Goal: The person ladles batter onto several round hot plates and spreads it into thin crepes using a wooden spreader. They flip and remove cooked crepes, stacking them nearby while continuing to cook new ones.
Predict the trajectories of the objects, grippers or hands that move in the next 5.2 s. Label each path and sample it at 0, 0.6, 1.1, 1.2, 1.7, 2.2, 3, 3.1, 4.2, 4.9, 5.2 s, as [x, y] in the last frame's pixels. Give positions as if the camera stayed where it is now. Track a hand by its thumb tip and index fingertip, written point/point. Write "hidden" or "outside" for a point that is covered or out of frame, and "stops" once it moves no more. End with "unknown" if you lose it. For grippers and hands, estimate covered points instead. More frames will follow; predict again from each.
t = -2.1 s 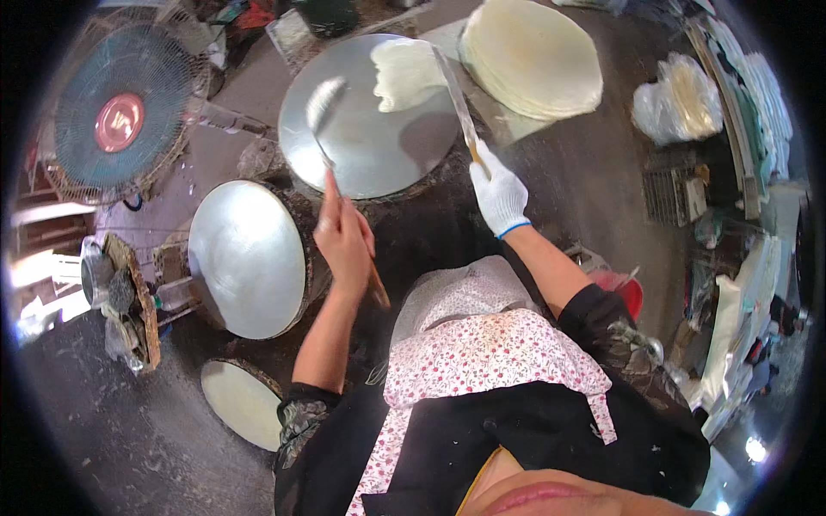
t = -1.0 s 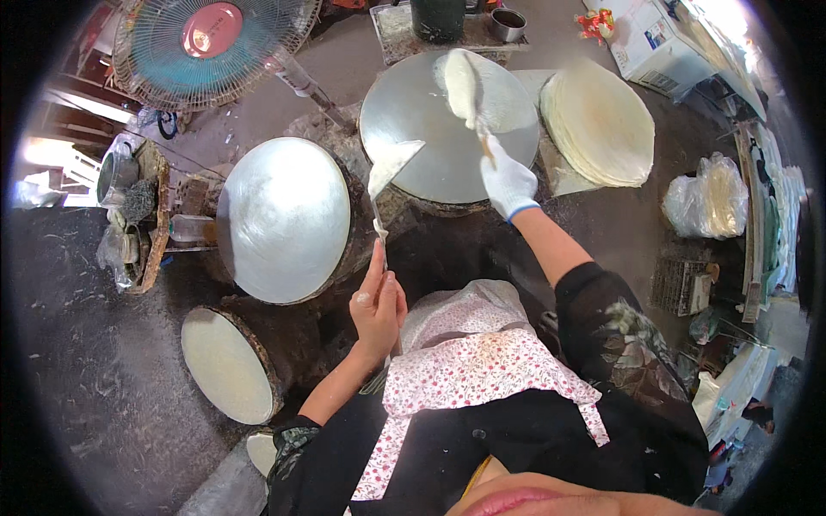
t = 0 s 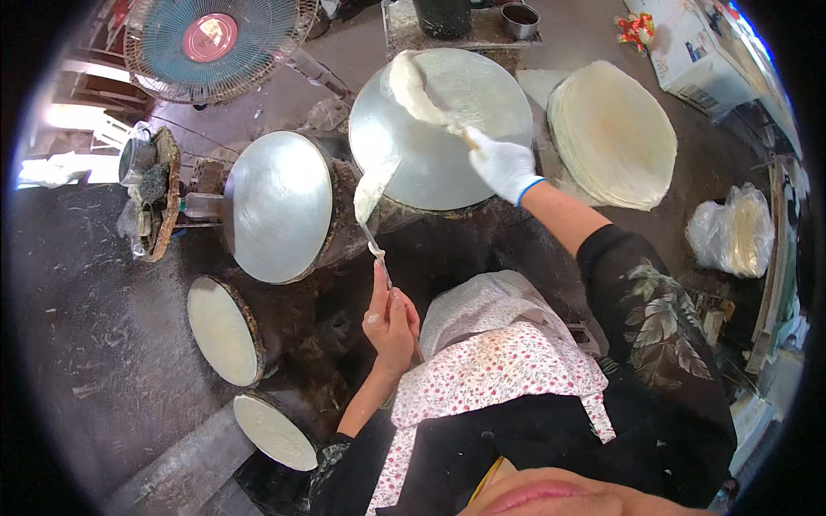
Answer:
metal ladle with wooden handle: [376, 249] [392, 253] [399, 265] [400, 279] [347, 181] [405, 233] [289, 300] [291, 302] [386, 304] [435, 293] [451, 280]
long flat wooden spreader: [445, 116] [478, 93] [434, 126] [423, 141] [454, 154] [476, 168] [465, 190] [456, 196] [523, 218] [547, 184] [518, 191]
left hand: [395, 297]/[376, 262] [416, 295]/[395, 263] [422, 306]/[401, 280] [423, 315]/[404, 287] [366, 209]/[349, 188] [424, 270]/[408, 241] [315, 337]/[286, 301] [318, 340]/[290, 305] [395, 348]/[383, 310] [448, 341]/[430, 300] [460, 329]/[447, 286]
right hand: [481, 152]/[468, 129] [502, 134]/[493, 114] [486, 142]/[473, 124] [488, 162]/[473, 150] [513, 157]/[496, 145] [552, 188]/[534, 169] [448, 228]/[456, 200] [441, 230]/[448, 201] [512, 266]/[513, 243] [551, 221]/[547, 200] [538, 245]/[542, 222]

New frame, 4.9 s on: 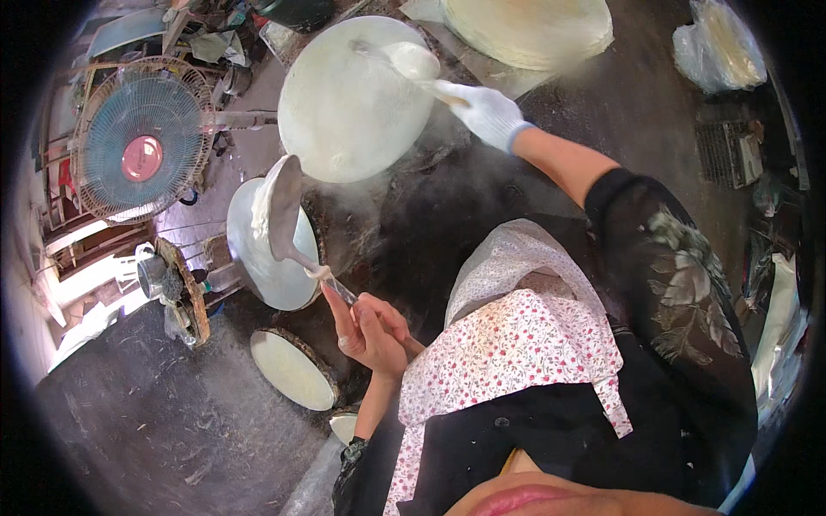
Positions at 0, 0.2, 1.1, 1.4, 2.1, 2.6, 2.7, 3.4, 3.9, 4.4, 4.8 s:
metal ladle with wooden handle: [320, 272] [327, 253] [323, 142] [361, 163] [294, 241] [251, 294] [248, 288] [266, 215] [229, 250] [260, 307] [267, 323]
long flat wooden spreader: [416, 77] [395, 103] [424, 84] [419, 112] [451, 105] [369, 128] [365, 108] [300, 171] [274, 202] [254, 204] [257, 184]
left hand: [362, 307]/[317, 281] [365, 292]/[323, 262] [328, 161]/[324, 141] [360, 171]/[366, 163] [298, 270]/[296, 279] [256, 307]/[258, 321] [251, 296]/[254, 315] [274, 224]/[266, 215] [245, 255]/[232, 247] [281, 321]/[268, 308] [289, 336]/[272, 324]
right hand: [446, 110]/[429, 93] [453, 142]/[444, 116] [463, 121]/[458, 100] [455, 136]/[451, 116] [476, 151]/[471, 125] [424, 158]/[423, 129] [407, 147]/[406, 118] [352, 216]/[344, 180] [313, 233]/[307, 209] [292, 221]/[283, 202] [287, 212]/[278, 194]

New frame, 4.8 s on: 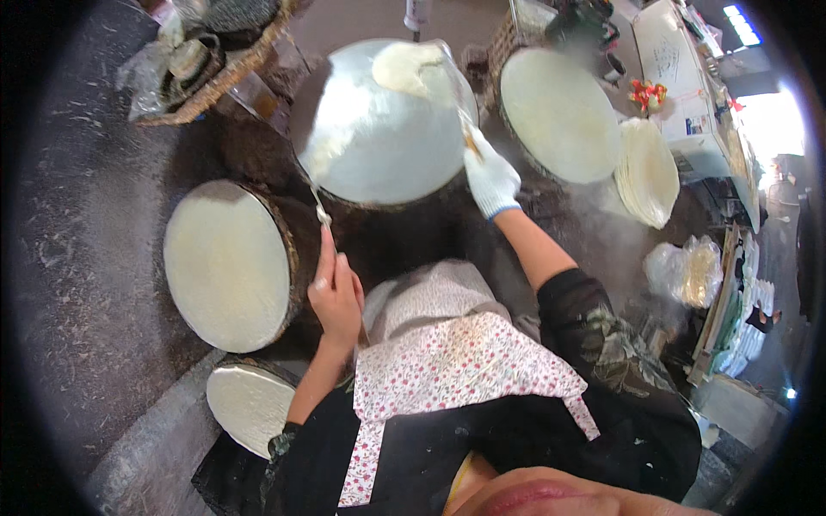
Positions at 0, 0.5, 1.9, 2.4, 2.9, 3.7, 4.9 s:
metal ladle with wooden handle: [323, 215] [326, 222] [385, 241] [396, 243] [392, 242] [317, 208] [228, 317]
long flat wooden spreader: [460, 101] [404, 90] [369, 110] [393, 84] [372, 73] [357, 110] [298, 179]
left hand: [342, 256]/[326, 223] [343, 267]/[329, 234] [421, 275]/[394, 252] [429, 272]/[401, 251] [428, 273]/[399, 255] [353, 232]/[326, 215] [309, 348]/[238, 321]
right hand: [452, 147]/[456, 127] [433, 141]/[430, 121] [420, 123]/[403, 113] [436, 99]/[421, 93] [423, 104]/[406, 97] [415, 110]/[396, 107] [342, 218]/[324, 194]

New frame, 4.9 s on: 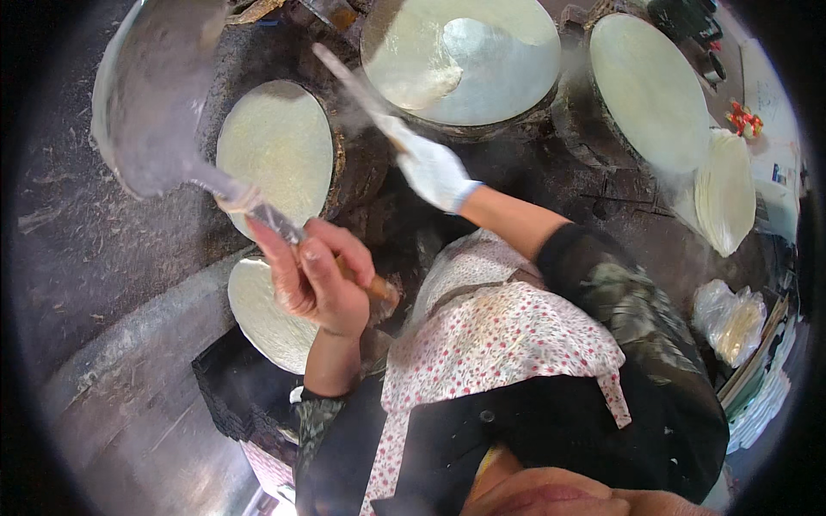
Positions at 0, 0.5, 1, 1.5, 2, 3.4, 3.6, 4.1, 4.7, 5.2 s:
metal ladle with wooden handle: [240, 199] [300, 251] [346, 244] [394, 235] [429, 257] [432, 227] [424, 226] [392, 241] [390, 254] [359, 87]
long flat wooden spreader: [361, 97] [403, 80] [396, 113] [505, 91] [497, 82] [503, 46] [522, 60] [507, 54] [476, 52] [470, 81]
left hand: [313, 249]/[250, 206] [325, 290]/[297, 255] [358, 290]/[345, 254] [410, 287]/[393, 247] [457, 303]/[429, 266] [453, 280]/[432, 239] [443, 279]/[424, 238] [416, 288]/[394, 251] [414, 299]/[393, 266] [373, 120]/[360, 96]
right hand: [399, 143]/[386, 117] [420, 152]/[415, 113] [437, 166]/[431, 133] [523, 158]/[517, 131] [541, 123]/[532, 98] [528, 110]/[526, 90] [547, 107]/[546, 87] [531, 114]/[531, 91] [511, 102]/[505, 78] [522, 122]/[517, 104]

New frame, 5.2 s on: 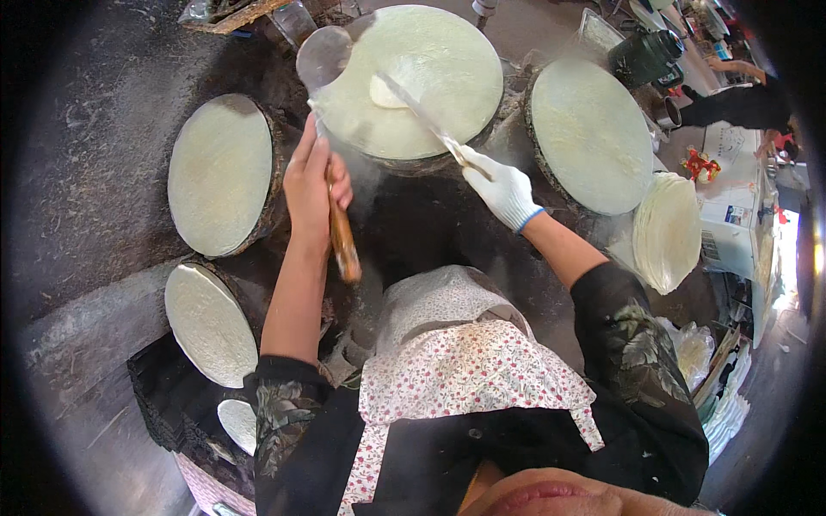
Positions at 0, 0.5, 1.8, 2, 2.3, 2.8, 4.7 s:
metal ladle with wooden handle: [318, 114] [362, 147] [299, 249] [328, 270] [335, 292] [303, 343] [178, 178]
long flat wooden spreader: [423, 119] [413, 128] [402, 107] [385, 147] [434, 105] [384, 136] [233, 123]
left hand: [324, 147]/[317, 122] [363, 150]/[365, 148] [282, 287]/[272, 317] [313, 325]/[309, 344] [335, 349]/[329, 310] [317, 384]/[310, 345] [176, 183]/[177, 167]
right hand: [465, 163]/[464, 145] [451, 163]/[447, 146] [417, 168]/[417, 136] [434, 193]/[413, 166] [464, 172]/[457, 138] [435, 188]/[425, 153] [281, 124]/[272, 114]

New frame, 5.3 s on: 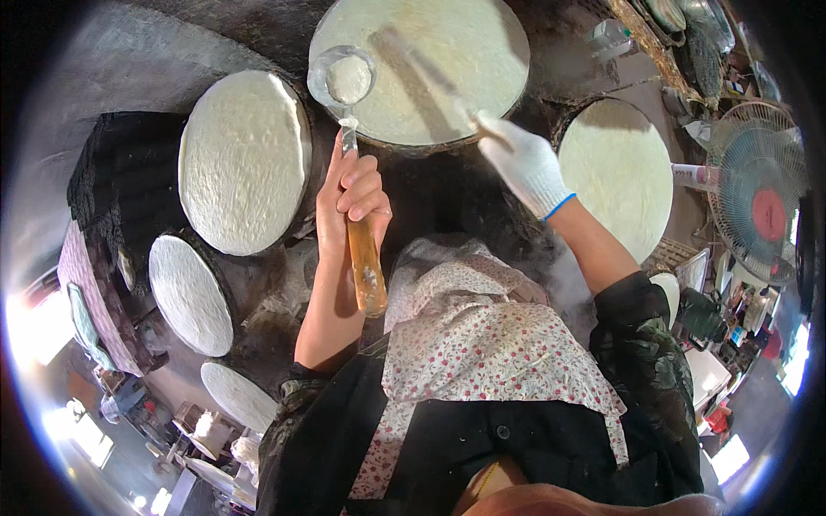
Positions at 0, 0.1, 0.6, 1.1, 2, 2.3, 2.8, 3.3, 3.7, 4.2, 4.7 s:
metal ladle with wooden handle: [348, 126] [348, 131] [353, 166] [381, 37] [338, 121] [343, 187] [289, 298] [264, 326] [291, 275] [320, 220] [331, 199]
long flat wooden spreader: [439, 80] [466, 53] [428, 76] [464, 54] [438, 66] [406, 84] [425, 118] [402, 161] [537, 158] [557, 117] [555, 100]
left hand: [341, 152]/[344, 121] [341, 160]/[344, 128] [339, 198]/[353, 163] [394, 46]/[379, 35] [331, 147]/[332, 118] [336, 217]/[338, 188] [283, 329]/[287, 295] [258, 359]/[259, 330] [275, 320]/[283, 282] [297, 271]/[312, 227] [305, 256]/[321, 207]
right hand: [484, 136]/[481, 115] [495, 124]/[494, 103] [471, 132]/[474, 107] [500, 118]/[502, 97] [486, 118]/[484, 97] [460, 122]/[459, 106] [455, 192]/[461, 161] [427, 228]/[423, 198] [522, 219]/[526, 194] [569, 179]/[576, 156] [575, 163]/[580, 141]

